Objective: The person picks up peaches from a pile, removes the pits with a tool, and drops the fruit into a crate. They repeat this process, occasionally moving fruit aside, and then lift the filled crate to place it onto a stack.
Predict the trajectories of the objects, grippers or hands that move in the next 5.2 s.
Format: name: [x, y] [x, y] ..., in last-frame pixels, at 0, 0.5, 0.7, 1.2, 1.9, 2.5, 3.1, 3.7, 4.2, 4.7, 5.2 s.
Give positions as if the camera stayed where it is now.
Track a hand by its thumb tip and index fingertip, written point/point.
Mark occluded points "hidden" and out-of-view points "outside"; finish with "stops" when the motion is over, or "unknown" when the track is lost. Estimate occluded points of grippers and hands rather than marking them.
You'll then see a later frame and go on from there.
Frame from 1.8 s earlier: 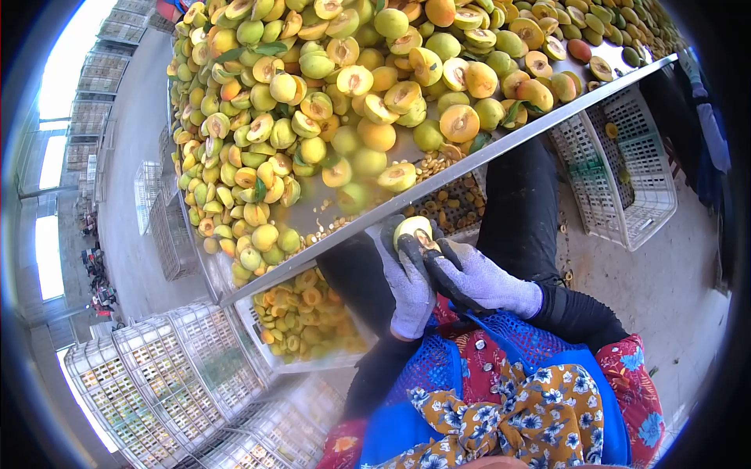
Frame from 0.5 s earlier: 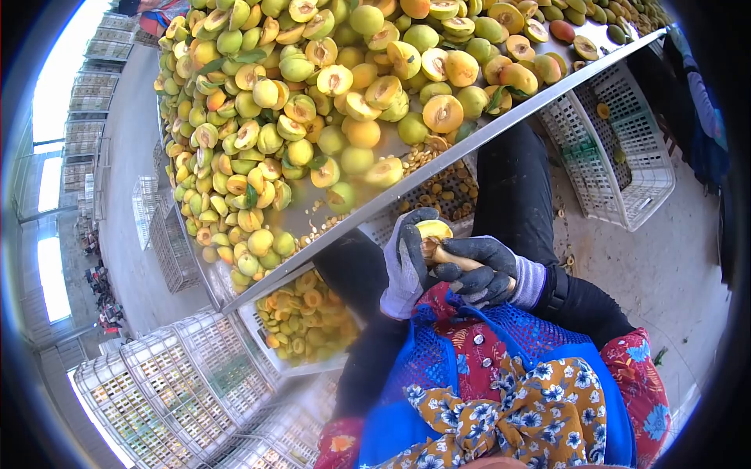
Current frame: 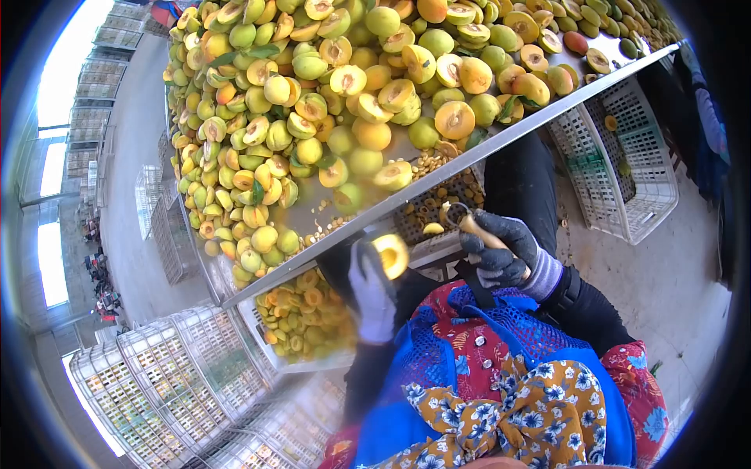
wooden-handled pitting tool: [481, 234] [467, 253] [472, 257] [424, 250] [431, 253] [438, 259] [441, 260] [475, 286] [476, 273] [477, 245] [450, 220]
green peach half: [349, 198] [349, 198] [338, 209] [401, 239] [418, 246] [424, 248] [430, 252] [449, 249] [454, 243] hidden hidden
yellow-green peach half: [393, 176] [393, 176] [393, 176] [393, 176] [393, 176] [393, 176] [393, 176] [393, 176] [393, 176] [393, 176] [399, 196]
left hand: [364, 248]/[373, 238] [355, 199]/[326, 195] [335, 197]/[331, 189] [363, 231]/[396, 215] [396, 236]/[412, 224] [406, 246]/[414, 234] [406, 246]/[416, 235] [436, 242]/[441, 236] [431, 231]/[450, 226] [334, 230]/[315, 231] [397, 183]/[392, 170]
right hand: [478, 213]/[477, 243] [456, 231]/[455, 257] [458, 241]/[458, 264] [428, 273]/[439, 257] [434, 271]/[441, 262] [437, 275]/[441, 279] [439, 277]/[447, 279] [455, 257]/[457, 284] [473, 248]/[473, 279] [470, 221]/[465, 247] [454, 235]/[461, 236]

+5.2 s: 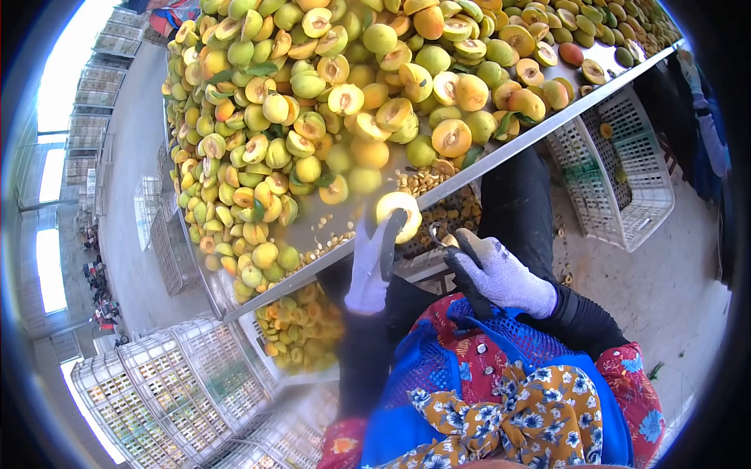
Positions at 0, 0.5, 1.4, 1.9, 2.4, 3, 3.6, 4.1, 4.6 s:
wooden-handled pitting tool: [447, 240] [432, 260] [470, 285] [460, 285] [478, 246] [459, 264] [438, 251] [443, 250] [420, 265]
yellow-green peach half: [398, 217] [418, 250] [447, 260] [435, 262] [370, 290] hidden hidden hidden hidden
yellow-orange peach half: [332, 189] [332, 189] [332, 189] [332, 189] [332, 189] [345, 196] [293, 265] hidden hidden
left hand: [396, 205]/[390, 191] [398, 243]/[408, 231] [428, 252]/[447, 243] [416, 257]/[435, 247] [357, 281]/[355, 276] [346, 189]/[335, 182] [282, 262]/[278, 253] [269, 262]/[243, 249] [268, 260]/[267, 244]
right hand: [451, 255]/[458, 255] [433, 284]/[437, 276] [463, 265]/[470, 294] [451, 266]/[453, 292] [472, 223]/[469, 250] [451, 257]/[446, 272] [443, 266]/[446, 247] [445, 260]/[447, 254] [424, 282]/[428, 267]

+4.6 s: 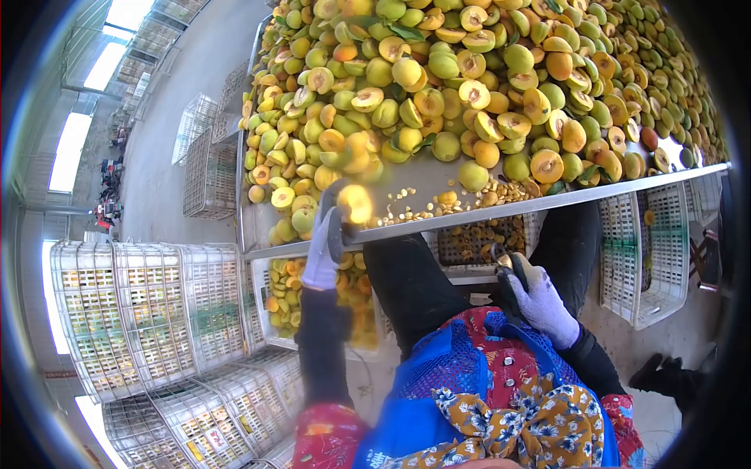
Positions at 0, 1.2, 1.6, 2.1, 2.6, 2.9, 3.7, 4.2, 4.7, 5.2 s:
wooden-handled pitting tool: [503, 260] [507, 261] [489, 256] [499, 261] [538, 301] [534, 308] [504, 285] [496, 278] [489, 271] [483, 265]
orange-fleshed peach half: hidden [333, 180] [445, 220] [491, 250] [515, 264] [527, 272] [496, 266] [459, 271] [458, 255] [463, 255]
left hand: [345, 206]/[346, 192] [343, 184]/[318, 165] [416, 200]/[440, 199] [473, 224]/[490, 231] [521, 262]/[513, 245] [532, 268]/[530, 257] [484, 256]/[480, 251] [453, 266]/[451, 265] [439, 245]/[449, 246] [453, 252]/[454, 248]
right hand: [504, 276]/[507, 265] [510, 272]/[517, 266] [491, 274]/[501, 262] [498, 283]/[507, 275] [526, 275]/[519, 297] [523, 281]/[516, 302] [458, 286]/[458, 275] [410, 306]/[405, 289] [463, 292]/[452, 273] [495, 277]/[487, 259]

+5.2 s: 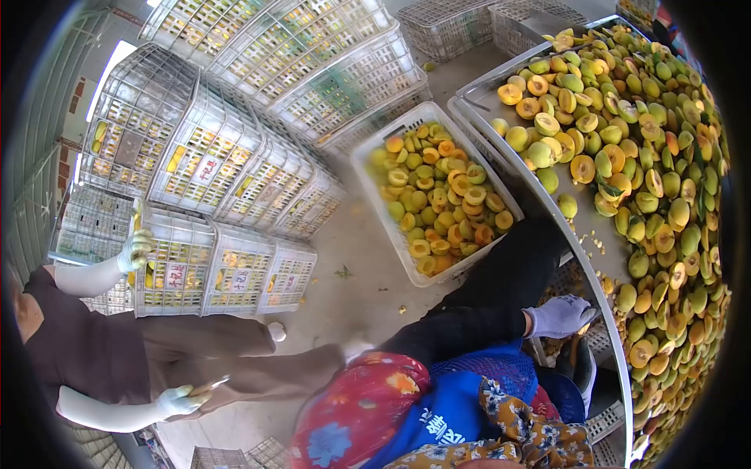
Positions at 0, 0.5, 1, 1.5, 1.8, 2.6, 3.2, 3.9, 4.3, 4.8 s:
wooden-handled pitting tool: [575, 346] [570, 331] [563, 315] [555, 296] [566, 277] [568, 279] [592, 288] [613, 313] [594, 327] [600, 365]
orange-fleshed peach half: [583, 327] [574, 314] [564, 301] [553, 287] [499, 243] hidden hidden hidden hidden hidden
orange-fleshed peach half: hidden hidden hidden hidden hidden [496, 210] [579, 263] [593, 292] [607, 313] [604, 324]
left hand: [586, 319]/[583, 316] [591, 316]/[581, 319] [590, 314]/[579, 316] [552, 268]/[551, 271] [500, 228]/[499, 227] [496, 213]/[490, 207] [583, 246]/[590, 246] [594, 275]/[602, 272] [612, 295]/[618, 292] [606, 306]/[612, 308]
right hand: [572, 362]/[579, 345] [564, 363]/[579, 341] [570, 353]/[574, 343] [551, 309]/[562, 302] [557, 296]/[568, 283] [552, 310]/[562, 295] [577, 302]/[597, 285] [602, 325]/[609, 319] [582, 343]/[589, 344] [615, 346]/[601, 352]

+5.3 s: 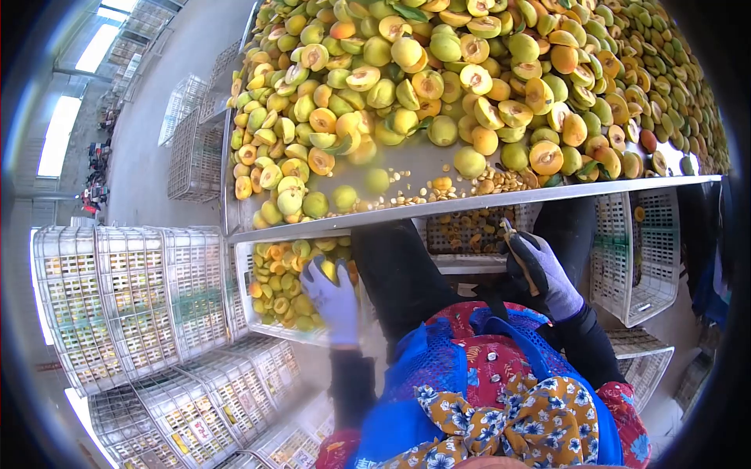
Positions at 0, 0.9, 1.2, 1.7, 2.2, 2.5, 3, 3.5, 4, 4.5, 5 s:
wooden-handled pitting tool: [519, 256] [484, 244] [502, 245] [565, 238] [616, 246] [621, 244] [613, 221] [584, 223] [598, 257] [534, 247] [522, 245]
pale green peach half: [377, 181] [456, 222] [485, 231] [554, 157] [623, 159] [624, 157] [582, 172] [567, 208] [544, 215] hidden hidden
small green peach half: [344, 197] [344, 197] [344, 197] [344, 197] [344, 197] [344, 197] [344, 197] [344, 197] [344, 197] [344, 197] [350, 181]
left hand: [339, 262]/[322, 256] [425, 187]/[471, 196] [478, 204]/[505, 209] [560, 133]/[570, 141] [639, 138]/[642, 154] [641, 137]/[644, 154] [599, 144]/[607, 167] [591, 186]/[591, 195] [562, 191]/[564, 200] [337, 227]/[310, 225] [344, 178]/[344, 175]
right hand: [513, 236]/[508, 252] [486, 272]/[497, 250] [500, 268]/[514, 256] [569, 246]/[555, 259] [619, 254]/[604, 257] [625, 254]/[616, 239] [610, 237]/[612, 232] [584, 240]/[585, 240] [594, 228]/[595, 254] [538, 252]/[536, 269] [528, 255]/[527, 268]

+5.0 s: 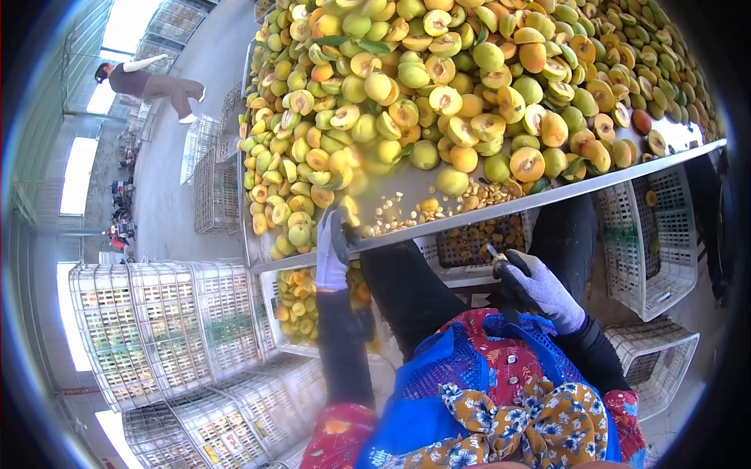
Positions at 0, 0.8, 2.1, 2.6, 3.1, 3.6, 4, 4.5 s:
wooden-handled pitting tool: [498, 258] [494, 255] [498, 252] [493, 254] [501, 258] [533, 283] stops
pale yellow peach half: hidden [296, 221] [470, 216] [482, 240] [494, 241] [513, 246] [521, 244] [526, 249]
left hand: [339, 211]/[340, 207] [294, 224]/[296, 205] [452, 213]/[466, 194] [466, 228]/[481, 215] [482, 228]/[489, 222] [511, 234]/[518, 236] [512, 229]/[528, 234] [518, 233]/[531, 236]
right hand: [504, 268]/[506, 279] [499, 263]/[497, 273] [499, 279]/[502, 260] [491, 276]/[498, 267] [499, 263]/[494, 280] [524, 256]/[520, 283] [532, 259]/[522, 274] [536, 262]/[529, 287]

